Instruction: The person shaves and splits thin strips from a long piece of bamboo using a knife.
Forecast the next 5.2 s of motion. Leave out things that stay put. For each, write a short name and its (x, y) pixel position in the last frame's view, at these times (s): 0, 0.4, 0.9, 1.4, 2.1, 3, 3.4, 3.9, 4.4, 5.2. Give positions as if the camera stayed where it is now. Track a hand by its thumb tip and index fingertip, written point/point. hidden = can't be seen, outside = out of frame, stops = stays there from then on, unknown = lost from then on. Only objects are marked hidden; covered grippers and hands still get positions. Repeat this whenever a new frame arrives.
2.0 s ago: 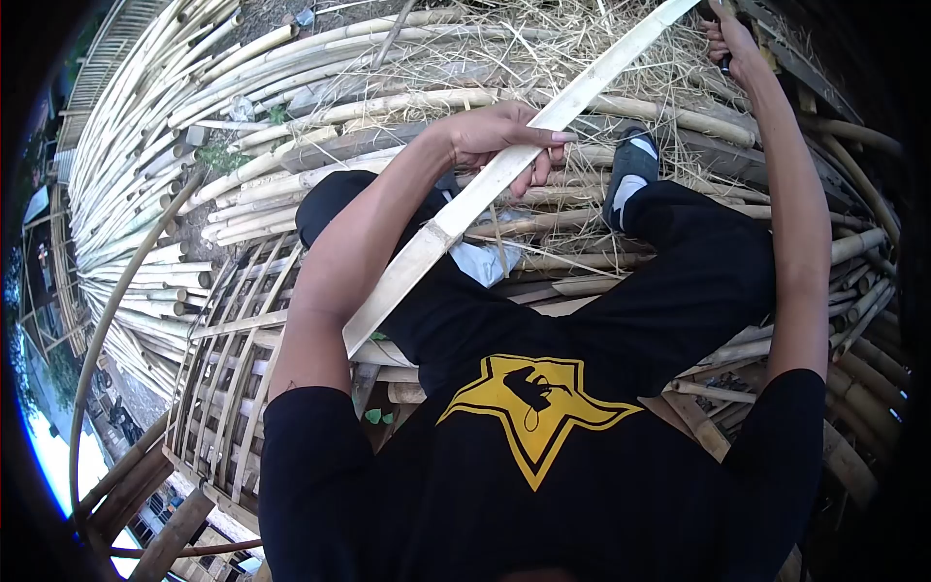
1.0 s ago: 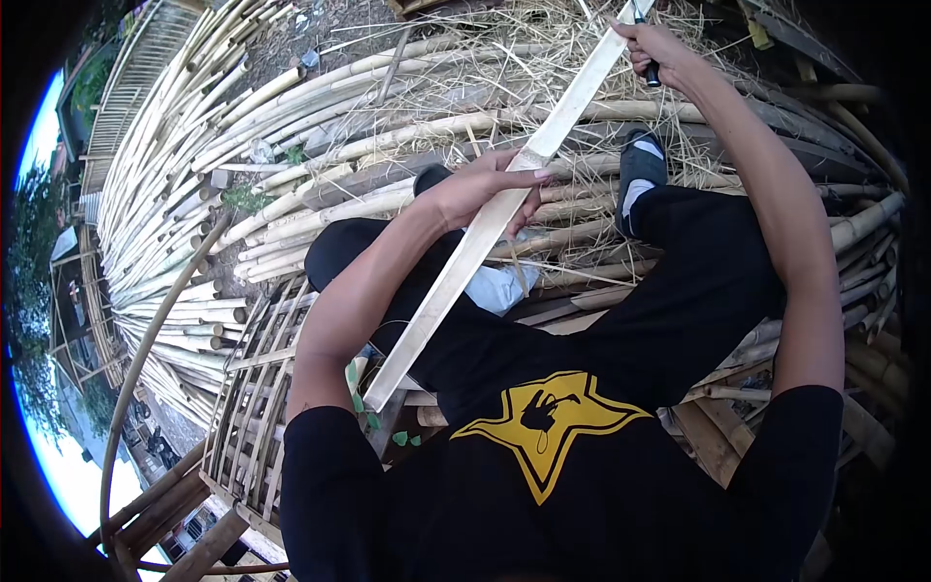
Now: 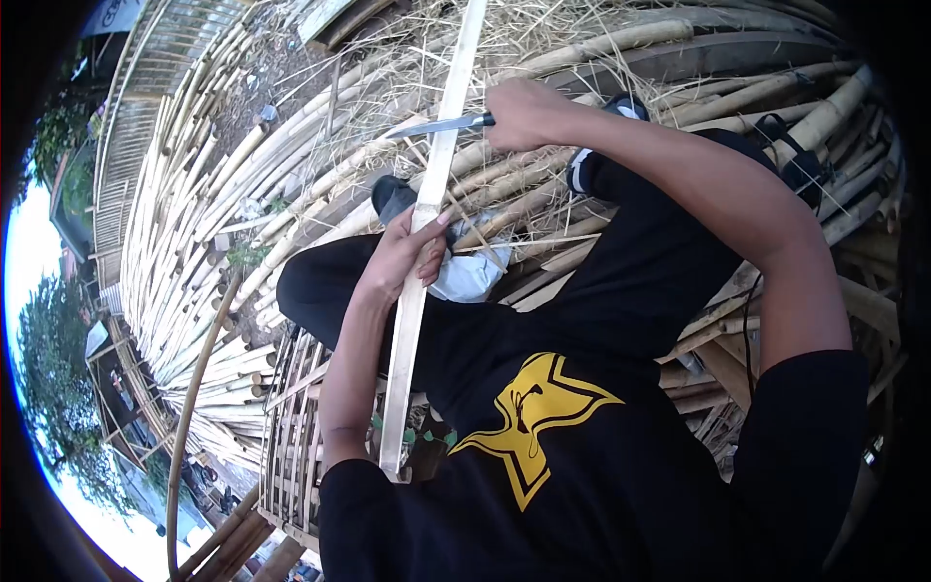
long pale bamboo strip: (429, 204) (432, 207) (413, 200) (407, 197) (402, 202) (409, 211) (396, 267) (382, 229) (400, 220) (393, 268)
knife with black handle: (458, 124) (455, 160) (438, 167) (422, 180) (462, 104) (455, 104) (555, 16) (402, 89) (431, 181) (559, 27)
left hand: (447, 217)/(445, 222) (454, 207)/(449, 214) (434, 204)/(435, 208) (422, 195)/(425, 210) (410, 201)/(423, 216) (424, 208)/(427, 224) (407, 274)/(412, 290) (392, 226)/(406, 240) (413, 208)/(419, 224) (402, 269)/(410, 279)
right hand: (502, 134)/(514, 129) (498, 165)/(507, 155) (477, 180)/(481, 172) (464, 186)/(472, 175) (493, 119)/(506, 115) (490, 107)/(499, 101) (559, 36)/(572, 43) (439, 89)/(458, 81) (469, 184)/(486, 177) (552, 35)/(573, 40)

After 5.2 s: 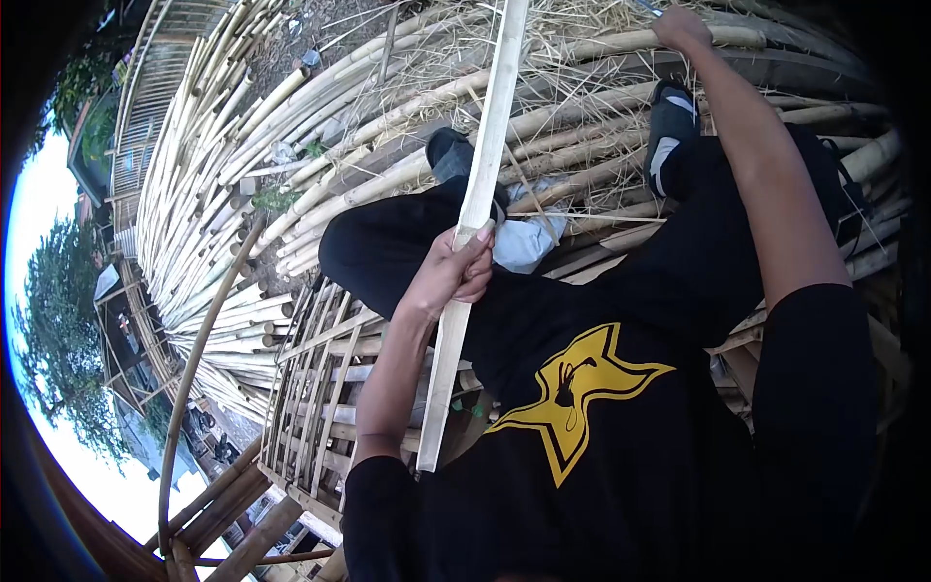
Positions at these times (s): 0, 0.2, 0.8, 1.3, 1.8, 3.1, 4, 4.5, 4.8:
long pale bamboo strip: (476, 218) (462, 199) (483, 191) (496, 200) (497, 212) (490, 222) (516, 217) (512, 214) (489, 202)
knife with black handle: (650, 9) (571, 25) (512, 137) (576, 41) (551, 87) (556, 69) (599, 32) (590, 65) (532, 148)
left hand: (487, 220)/(493, 232) (476, 198)/(484, 213) (499, 182)/(501, 207) (510, 199)/(510, 222) (511, 219)/(508, 239) (492, 279)/(494, 297) (515, 265)/(517, 284) (526, 227)/(532, 239) (517, 198)/(510, 218)
right hand: (644, 16)/(662, 24) (593, 44)/(611, 48) (551, 143)/(568, 138) (606, 58)/(619, 58) (587, 93)/(597, 91) (586, 84)/(598, 87) (564, 21)/(589, 57) (526, 41)/(560, 64) (548, 157)/(583, 151)

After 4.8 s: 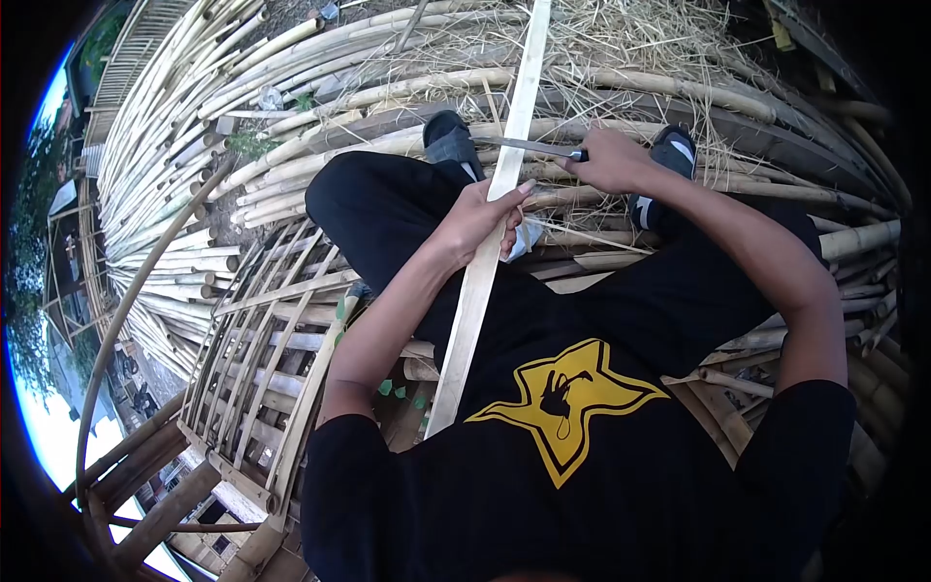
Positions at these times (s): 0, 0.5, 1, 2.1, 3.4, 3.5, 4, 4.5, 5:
long pale bamboo strip: (502, 186) (503, 184) (500, 187) (518, 189) (497, 182) (499, 178) (513, 182) (531, 214) (533, 210)
knife with black handle: (550, 148) (525, 165) (522, 169) (529, 168) (530, 120) (524, 139) (534, 153) (623, 77) (635, 46)
left hand: (532, 189)/(518, 208) (537, 183)/(528, 193) (537, 190)/(524, 191) (551, 196)/(536, 206) (522, 186)/(512, 194) (519, 183)/(511, 192) (516, 195)/(507, 201) (513, 260)/(508, 262) (507, 288)/(506, 291)
right hand: (564, 161)/(596, 165) (566, 183)/(579, 179) (562, 183)/(576, 181) (572, 182)/(582, 179) (552, 141)/(576, 145) (551, 157)/(572, 158) (577, 157)/(587, 156) (650, 97)/(655, 96) (684, 55)/(689, 56)

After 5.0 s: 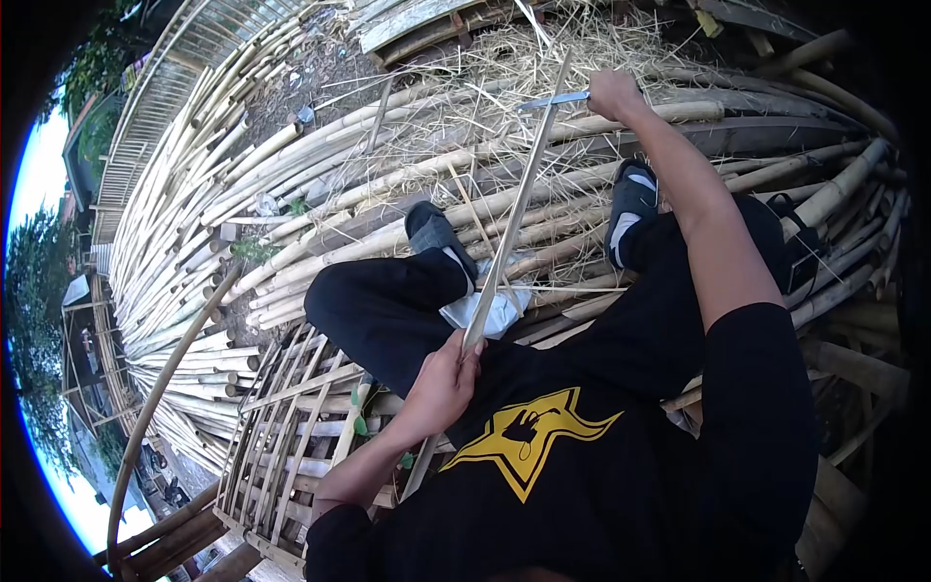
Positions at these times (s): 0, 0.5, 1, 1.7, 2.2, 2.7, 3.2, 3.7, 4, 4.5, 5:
long pale bamboo strip: (490, 285) (463, 250) (446, 239) (475, 242) (487, 231) (488, 236) (483, 238) (480, 236) (483, 236) (482, 243) (488, 276)
knife with black handle: (567, 97) (642, 43) (616, 45) (500, 163) (496, 184) (511, 186) (499, 199) (500, 189) (504, 195) (512, 195) (544, 154)
left hand: (479, 356)/(481, 358) (477, 252)/(483, 264) (469, 210)/(462, 216) (501, 235)/(496, 234) (502, 222)/(503, 240) (496, 233)/(496, 247) (490, 230)/(484, 234) (490, 226)/(484, 241) (490, 229)/(485, 244) (492, 241)/(489, 261) (493, 295)/(493, 313)
right hand: (611, 90)/(618, 88) (655, 58)/(663, 58) (583, 55)/(592, 76) (511, 178)/(537, 177) (514, 189)/(534, 196) (526, 188)/(545, 196) (516, 201)/(542, 210) (517, 193)/(550, 206) (522, 196)/(547, 201) (529, 196)/(551, 199) (556, 155)/(582, 162)

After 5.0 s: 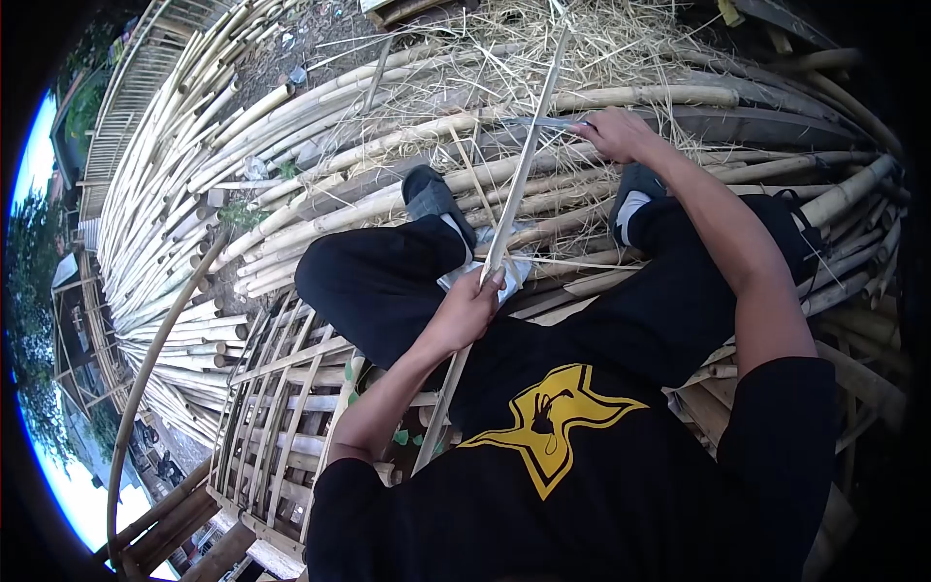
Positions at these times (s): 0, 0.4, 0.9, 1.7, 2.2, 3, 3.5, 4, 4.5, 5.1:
long pale bamboo strip: (498, 250) (503, 268) (504, 275) (495, 285) (491, 282) (455, 200) (479, 206) (489, 217) (466, 220) (487, 219)
knife with black handle: (559, 124) (567, 117) (580, 102) (621, 71) (607, 77) (520, 35) (512, 159) (548, 134) (691, 64) (529, 152)
left hand: (502, 271)/(501, 289) (498, 317)/(500, 335) (492, 346)/(494, 360) (479, 338)/(482, 351) (469, 352)/(476, 369) (469, 196)/(481, 218) (500, 198)/(492, 223) (511, 215)/(492, 238) (486, 222)/(475, 249) (507, 218)/(489, 244)
right hand: (572, 126)/(597, 135) (580, 119)/(605, 125) (589, 102)/(617, 108) (617, 86)/(641, 95) (618, 77)/(636, 86) (554, 46)/(577, 56) (534, 166)/(556, 173) (565, 140)/(587, 150) (682, 71)/(695, 90) (551, 150)/(572, 159)

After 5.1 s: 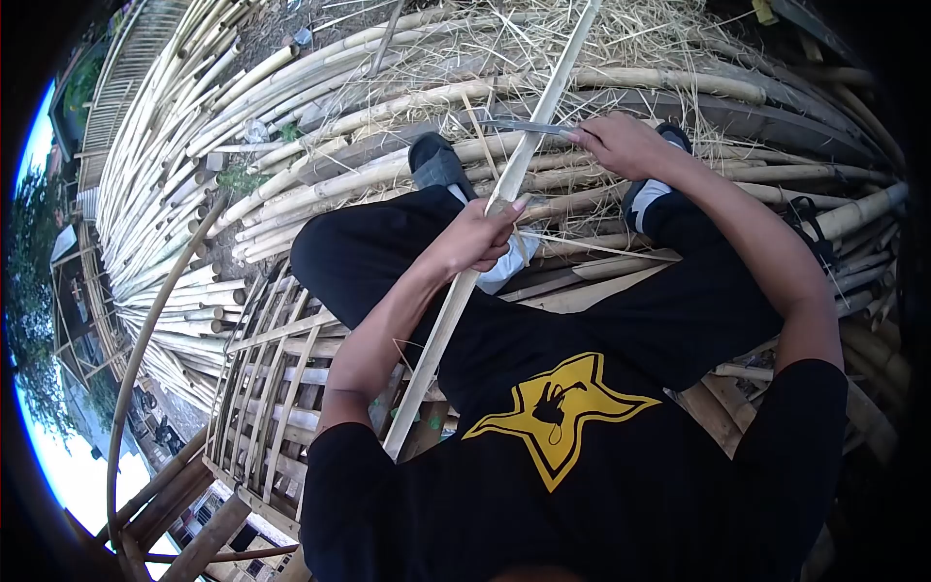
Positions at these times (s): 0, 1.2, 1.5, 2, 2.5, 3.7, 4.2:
knife with black handle: (550, 129) (540, 156) (537, 158) (540, 164) (539, 173) (534, 169) (557, 150)
left hand: (523, 202)/(502, 228) (522, 209)/(519, 196) (518, 200)/(526, 190) (526, 193)/(524, 208) (519, 197)/(512, 201) (522, 193)/(516, 203) (519, 210)/(511, 212)
right hand: (575, 131)/(595, 142) (567, 168)/(589, 178) (562, 168)/(584, 177) (563, 173)/(583, 183) (559, 181)/(578, 189) (562, 180)/(585, 191) (589, 153)/(608, 162)

